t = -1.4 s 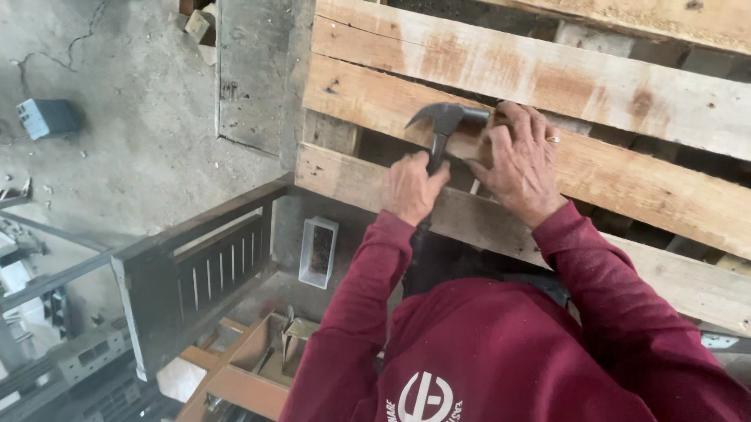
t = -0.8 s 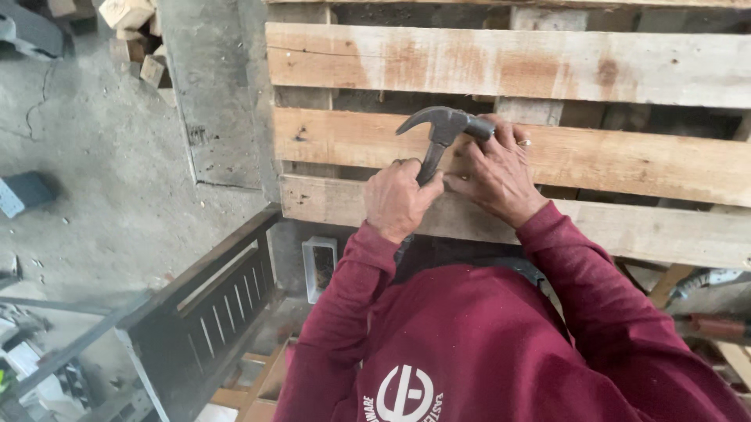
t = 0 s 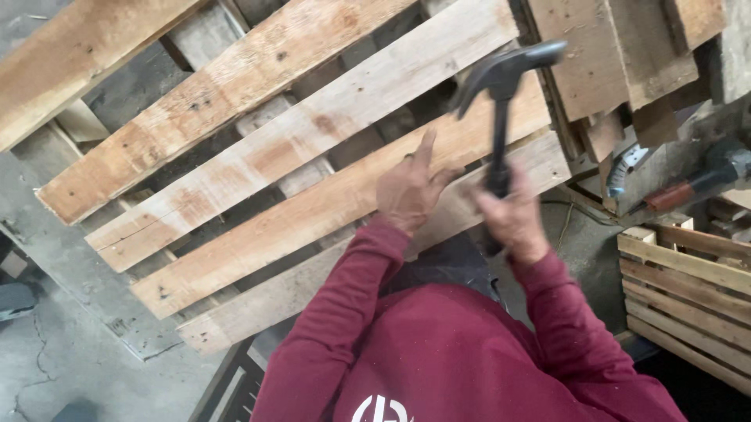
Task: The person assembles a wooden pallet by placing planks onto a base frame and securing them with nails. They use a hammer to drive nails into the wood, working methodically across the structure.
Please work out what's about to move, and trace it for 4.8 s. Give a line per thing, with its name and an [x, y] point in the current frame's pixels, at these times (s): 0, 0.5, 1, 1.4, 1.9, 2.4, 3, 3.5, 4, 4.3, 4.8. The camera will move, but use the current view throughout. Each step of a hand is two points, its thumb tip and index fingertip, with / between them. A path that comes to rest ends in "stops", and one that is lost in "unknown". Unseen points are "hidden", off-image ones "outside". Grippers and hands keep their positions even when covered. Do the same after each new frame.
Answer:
claw hammer: [500, 129] [558, 59] [559, 53] [568, 48] [556, 53] [560, 59] [615, 34] [602, 83] [581, 78] [596, 74] [524, 142]
bunch of nails: hidden hidden hidden [470, 132] [486, 141] [498, 91] [513, 29] [516, 23] [523, 18] [523, 20] hidden
left hand: [461, 173]/[431, 131] [494, 160]/[463, 99] [498, 154]/[468, 99] [469, 106]/[478, 89] [484, 103]/[495, 100] [484, 59]/[487, 65] [517, 23]/[511, 16] [525, 18]/[520, 8] [530, 25]/[524, 12] [526, 29]/[519, 16] [443, 42]/[448, 45]
right hand: [469, 189]/[486, 167] [538, 111]/[556, 100] [542, 107]/[559, 99] [547, 106]/[564, 95] [539, 105]/[557, 91] [541, 110]/[560, 96] [594, 89]/[602, 75] [600, 141]/[603, 142] [592, 133]/[589, 134] [598, 126]/[597, 136] [571, 176]/[581, 148]

